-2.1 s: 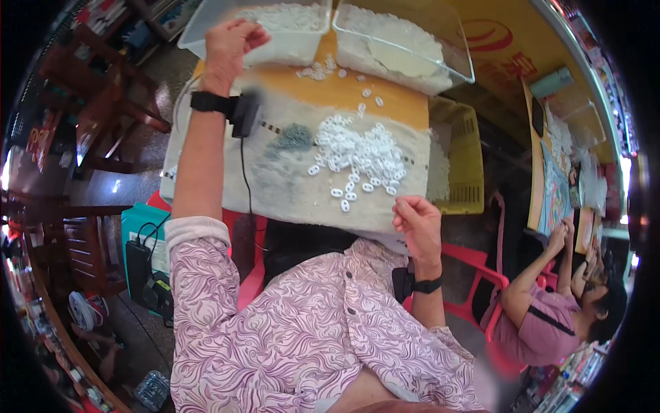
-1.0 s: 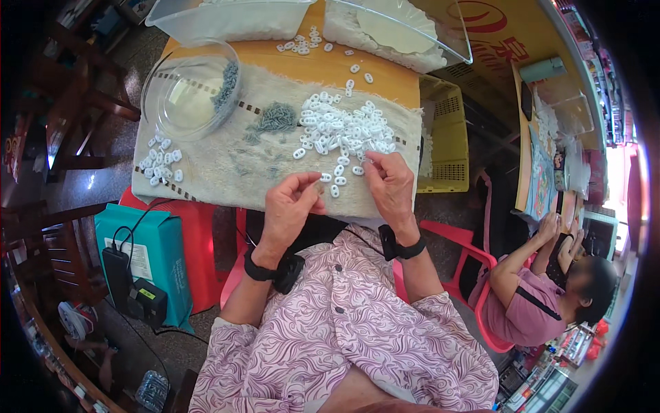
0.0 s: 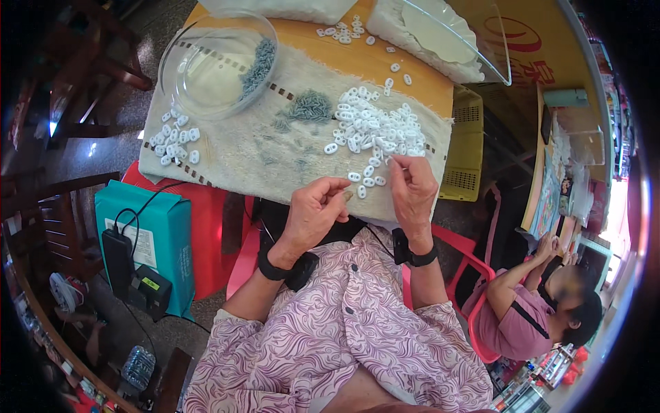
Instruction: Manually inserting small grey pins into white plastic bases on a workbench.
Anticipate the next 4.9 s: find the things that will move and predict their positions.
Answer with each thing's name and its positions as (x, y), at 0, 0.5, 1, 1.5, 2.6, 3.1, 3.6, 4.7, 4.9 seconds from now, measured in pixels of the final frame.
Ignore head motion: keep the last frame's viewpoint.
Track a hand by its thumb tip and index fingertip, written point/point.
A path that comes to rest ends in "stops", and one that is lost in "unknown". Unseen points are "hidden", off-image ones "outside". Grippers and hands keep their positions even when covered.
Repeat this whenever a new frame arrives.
small white plastic piece: (389, 160) (362, 187) (354, 191) (353, 198) (353, 194) (349, 188) (354, 185) (358, 185) (360, 184)
left hand: (346, 196)/(349, 187) (343, 192)/(348, 184) (343, 190)/(348, 195) (346, 191)/(350, 198) (348, 194)/(350, 192) (340, 187)/(346, 190) (308, 166)/(306, 164) (286, 150)/(284, 145) (285, 151)/(283, 147)
right hand: (392, 165)/(395, 161) (371, 191)/(366, 179) (365, 199)/(360, 185) (364, 199)/(361, 193) (357, 196)/(358, 193) (356, 196)/(355, 186) (360, 188)/(359, 183) stops

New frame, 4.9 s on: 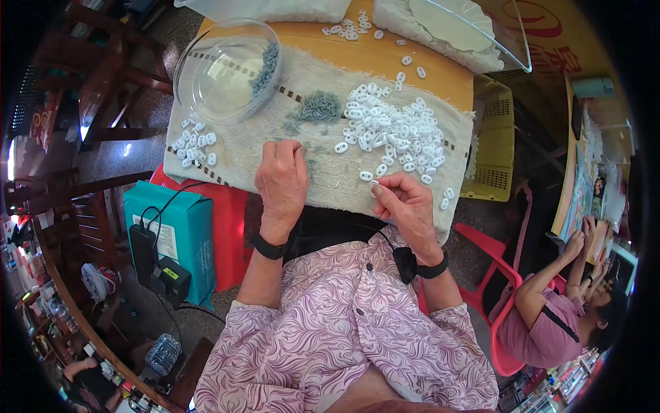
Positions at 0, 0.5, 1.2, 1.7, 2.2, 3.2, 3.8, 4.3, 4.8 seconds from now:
small white plastic piece: (374, 184) (379, 182) (382, 183) (386, 186) (382, 190) (381, 194) (383, 192) (383, 194) (388, 189)
left hand: (299, 151)/(297, 147) (298, 153)/(296, 149) (308, 155)/(307, 150) (369, 184)/(372, 176) (370, 190)/(373, 178) (370, 194)/(375, 186) (372, 189)/(375, 190) (376, 193)/(374, 194) (377, 192)/(381, 186)
right hand: (379, 188)/(377, 185) (383, 188)/(382, 186) (390, 188)/(385, 185) (394, 191)/(390, 190) (391, 193)/(386, 192) (389, 199)/(387, 196) (390, 198)/(388, 193) (389, 200)/(387, 197) (397, 193)/(394, 189)

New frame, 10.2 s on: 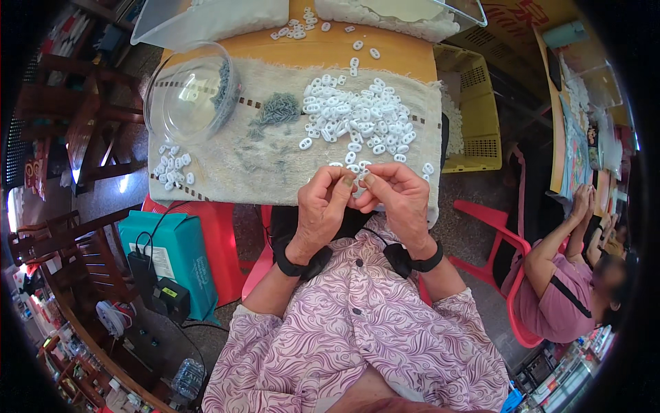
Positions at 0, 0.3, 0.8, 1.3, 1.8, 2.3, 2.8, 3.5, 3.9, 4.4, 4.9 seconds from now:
small white plastic piece: (362, 176) (361, 175) (356, 178) (361, 183) (391, 161) (387, 170) (384, 172) stops
white oval two-hole plastic base: hidden hidden hidden hidden (347, 180) (347, 180) (346, 179) (358, 186) (358, 183) (365, 173) (369, 173)
left hand: (348, 179)/(351, 177) (354, 181)/(356, 176) (347, 176)/(351, 174) (350, 178)/(354, 177) (334, 172)/(336, 166) (348, 190)/(343, 175) (347, 189)/(344, 172) (351, 192)/(355, 177) (351, 190)/(358, 173) (363, 178)/(360, 166) (365, 177)/(363, 169)
right hand: (371, 178)/(367, 169) (371, 178)/(366, 172) (368, 181)/(362, 175) (372, 176)/(367, 169) (399, 164)/(392, 156) (395, 173)/(389, 165) (392, 175)/(385, 168) (393, 177)/(388, 169) (390, 180)/(384, 171) stops

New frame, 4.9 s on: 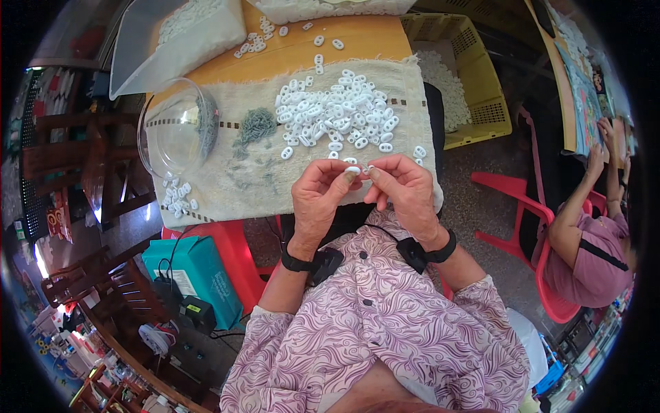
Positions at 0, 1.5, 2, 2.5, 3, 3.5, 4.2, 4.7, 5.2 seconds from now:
small white plastic piece: (368, 169) (364, 180) stops
left hand: (350, 175)/(348, 166) (350, 186)/(349, 167) (353, 187)/(351, 167) stops
right hand: (375, 171)/(370, 167) (370, 185)/(369, 179) (370, 184)/(368, 178) (370, 184)/(368, 178) (369, 185)/(367, 179) (369, 185)/(369, 181) (370, 184)/(367, 178) stops

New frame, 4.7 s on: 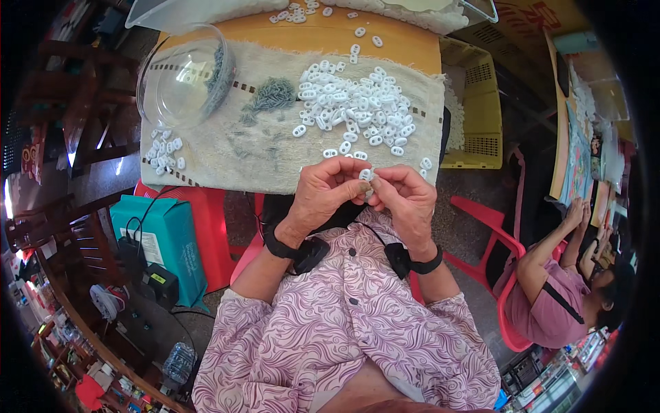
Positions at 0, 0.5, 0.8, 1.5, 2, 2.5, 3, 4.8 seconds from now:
small white plastic piece: (371, 174) (370, 179) (370, 178) (369, 184) (368, 186) (368, 186) (368, 181) (284, 85)
white oval two-hole plastic base: (365, 174) (364, 176) (364, 176) (364, 183) (364, 185) (365, 185) (364, 180) (282, 86)
left hand: (364, 184)/(367, 166) (363, 183)/(366, 167) (362, 183)/(367, 168) (361, 188)/(366, 176) (361, 190)/(365, 179) (363, 190)/(366, 181) (362, 189)/(366, 172) (284, 93)/(287, 78)
right hand: (378, 182)/(376, 174) (379, 183)/(373, 172) (379, 183)/(374, 174) (377, 186)/(371, 180) (374, 187)/(369, 182) (375, 186)/(370, 184) (380, 182)/(372, 176) (368, 170)/(365, 164)

